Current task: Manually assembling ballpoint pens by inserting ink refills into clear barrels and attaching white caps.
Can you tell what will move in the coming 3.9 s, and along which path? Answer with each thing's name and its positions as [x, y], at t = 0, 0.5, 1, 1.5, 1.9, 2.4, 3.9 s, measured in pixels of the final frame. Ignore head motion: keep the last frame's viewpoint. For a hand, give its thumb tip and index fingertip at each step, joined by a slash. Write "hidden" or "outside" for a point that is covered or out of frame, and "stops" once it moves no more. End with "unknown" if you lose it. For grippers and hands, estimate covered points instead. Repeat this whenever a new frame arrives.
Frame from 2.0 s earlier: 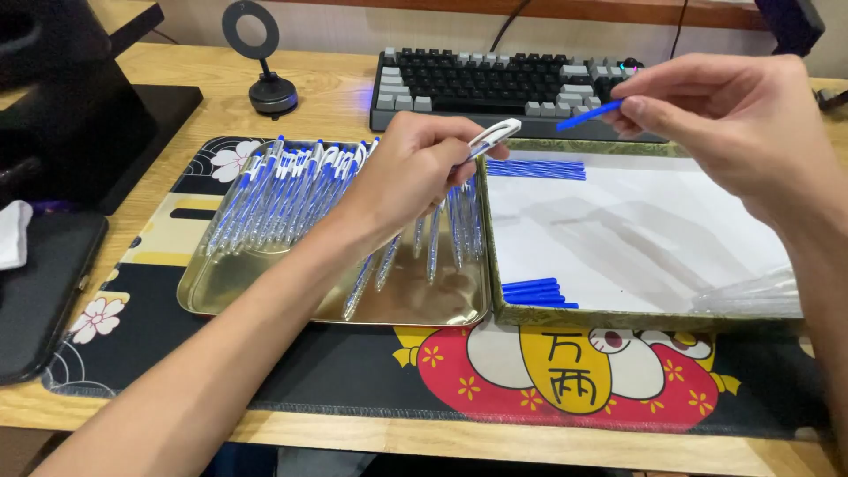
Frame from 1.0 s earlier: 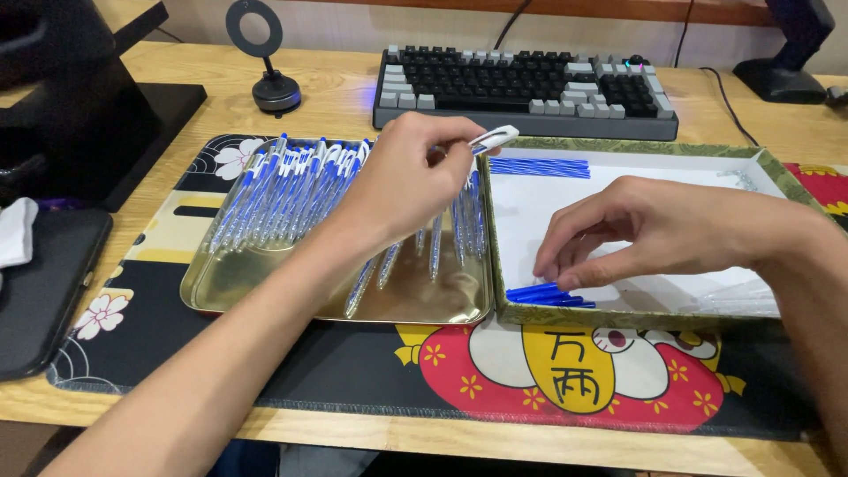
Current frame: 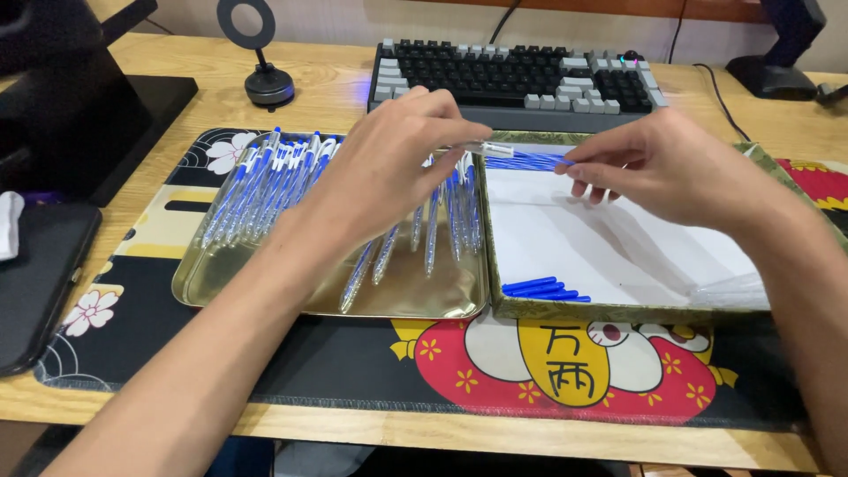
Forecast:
clear pen barrel with white clip: [466, 147] [462, 128] [457, 133] [460, 136] [464, 139] [497, 167] [492, 163]
thin blue ink refill: [533, 158] [589, 166] [525, 190] [509, 161] [515, 164] hidden hidden
left hand: [457, 150]/[486, 135] [454, 134]/[474, 119] [448, 139]/[467, 126] [455, 142]/[471, 133] [455, 143]/[473, 138] [485, 173]/[498, 162] [477, 173]/[505, 153]
right hand: [571, 175]/[560, 174] [604, 174]/[592, 167] [538, 209]/[537, 208] [522, 191]/[512, 171] [533, 189]/[522, 183] [506, 198]/[498, 191] [732, 183]/[739, 193]

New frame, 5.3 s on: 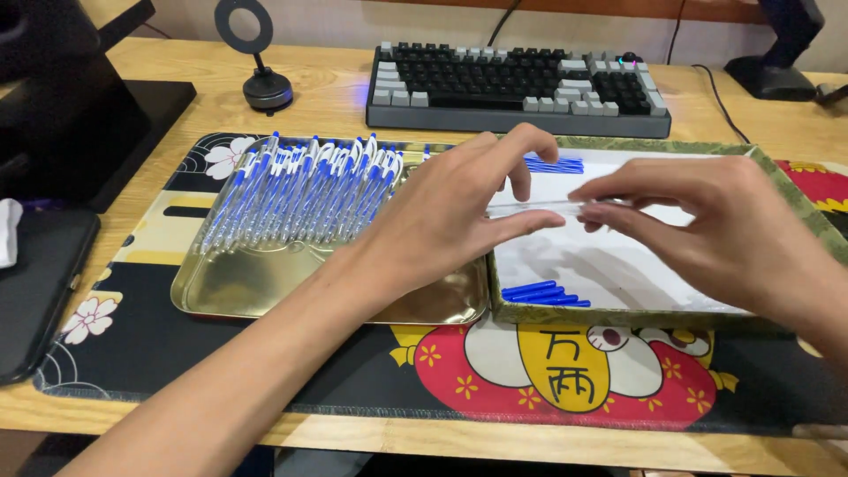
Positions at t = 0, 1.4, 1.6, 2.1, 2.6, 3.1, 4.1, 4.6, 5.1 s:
clear pen barrel with white clip: hidden hidden hidden [389, 242] [453, 148] [478, 144] [482, 149] [475, 208] [446, 173]
blue pen plunger: hidden hidden hidden hidden hidden hidden hidden [559, 202] [563, 225]
left hand: [556, 233]/[550, 171] [425, 151]/[423, 163] [431, 180]/[387, 189] [443, 189]/[415, 176] [457, 147]/[478, 174] [501, 150]/[513, 124] [495, 157]/[509, 138] [450, 226]/[465, 204] [423, 184]/[437, 196]
right hand: [588, 220]/[570, 205] [568, 216]/[555, 222] [507, 194]/[503, 211] [520, 170]/[507, 182] [494, 193]/[482, 208] [494, 187]/[492, 215] [538, 142]/[534, 131] [577, 207]/[564, 206] [595, 227]/[569, 219]

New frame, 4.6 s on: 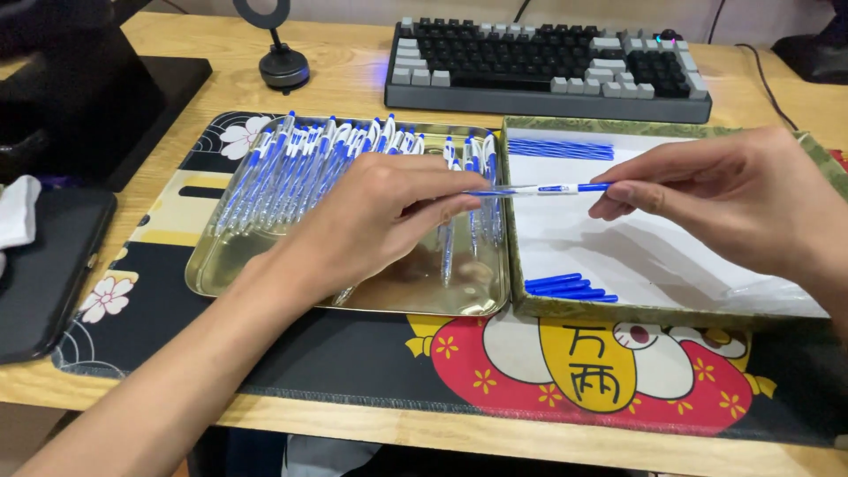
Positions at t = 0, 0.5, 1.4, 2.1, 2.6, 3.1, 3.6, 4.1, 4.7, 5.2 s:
clear pen barrel with white clip: [501, 192] [473, 153] [473, 151] [487, 185] [475, 157] [456, 137] [448, 136] [450, 139] [454, 146] [466, 174]
blue pen plunger: [594, 188] [597, 212] [566, 282] [568, 286] [568, 286] [568, 286] hidden hidden hidden hidden
thin blue ink refill: hidden hidden hidden [511, 191] [615, 134] [578, 162] [566, 156] [546, 158] [543, 154] hidden
left hand: [475, 211]/[491, 188] [448, 165]/[462, 178] [455, 163]/[469, 168] [469, 194]/[491, 172] [459, 172]/[468, 157] [446, 151]/[455, 140] [439, 148]/[448, 137] [443, 151]/[452, 140] [444, 159]/[456, 150] [450, 186]/[475, 159]
right hand: [612, 194]/[597, 192] [630, 216]/[601, 207] [590, 287]/[559, 283] [587, 203]/[561, 162] [674, 142]/[655, 135] [632, 177]/[627, 172] [623, 167]/[617, 164] [569, 186]/[555, 177] [570, 182]/[560, 178] [539, 215]/[516, 193]

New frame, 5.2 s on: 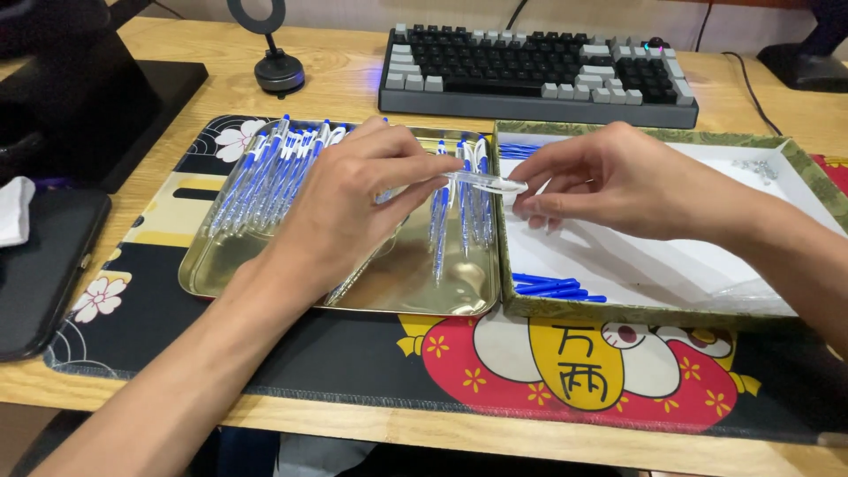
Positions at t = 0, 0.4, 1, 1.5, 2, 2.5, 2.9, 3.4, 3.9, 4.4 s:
clear pen barrel with white clip: [457, 176] [470, 180] [463, 173] [467, 175] [465, 178] [491, 189] [501, 196] [780, 285] stops
left hand: [441, 188]/[465, 161] [429, 201]/[472, 171] [425, 189]/[468, 165] [442, 191]/[470, 163] [447, 191]/[468, 167] [471, 208]/[490, 178] [482, 227]/[498, 182] [465, 185]/[481, 184] [461, 179]/[473, 183] [461, 177]/[472, 187]
right hand: [528, 216]/[506, 195] [526, 214]/[517, 218] [530, 208]/[521, 217] [749, 158]/[770, 165] [785, 140]/[783, 150] [693, 162]/[669, 137] [565, 214]/[542, 195] outside/[820, 268] outside/[810, 249] [829, 269]/[801, 264]

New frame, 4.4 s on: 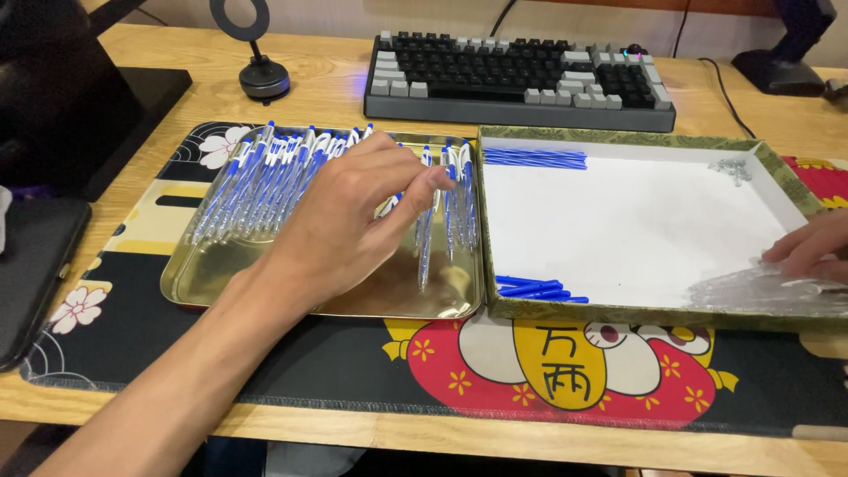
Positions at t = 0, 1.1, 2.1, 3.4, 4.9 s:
clear pen barrel with white clip: hidden [371, 255] hidden [436, 151] [458, 150]
left hand: [439, 184]/[452, 193] [381, 183]/[352, 156] [418, 178]/[397, 189] [430, 160]/[457, 155] [428, 160]/[455, 155]
right hand: [803, 267]/[777, 263] [496, 208]/[484, 213] [484, 214]/[468, 211] [517, 173]/[494, 212] [529, 135]/[521, 128]

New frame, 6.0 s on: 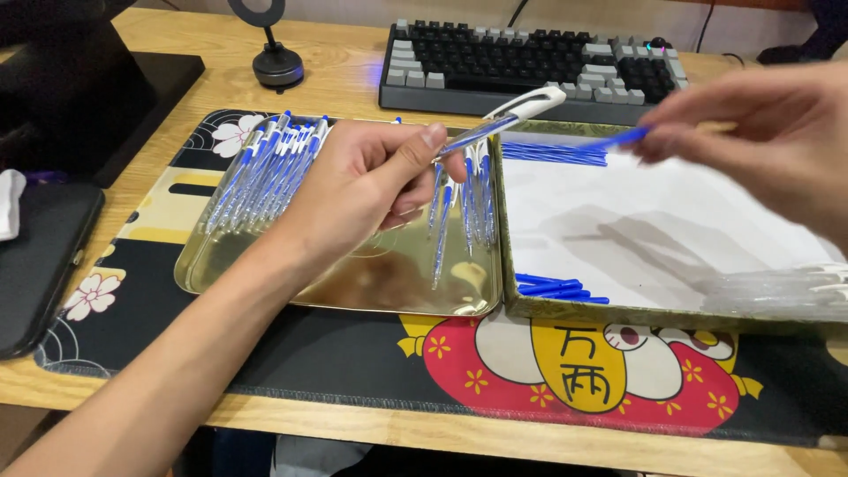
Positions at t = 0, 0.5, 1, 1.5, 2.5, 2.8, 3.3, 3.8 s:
clear pen barrel with white clip: [473, 136] [474, 136] [468, 135] [474, 141] [468, 163] [466, 155] [465, 151] [429, 80]
blue pen plunger: [620, 139] [552, 278] [548, 286] stops
thin blue ink refill: hidden hidden hidden hidden [553, 161] [590, 147] [613, 139] [591, 148]
left hand: [443, 130]/[463, 185] [451, 134]/[476, 183] [447, 130]/[477, 174] [452, 142]/[479, 176] [463, 179]/[469, 159] [460, 167]/[464, 153] [455, 161]/[459, 155] [441, 146]/[452, 127]
right hand: [656, 145]/[638, 125] [571, 292]/[533, 273] [563, 293]/[531, 287] [572, 278]/[540, 267] [608, 175]/[588, 176] [647, 163]/[628, 161] [665, 152]/[649, 147] [642, 163]/[624, 158]

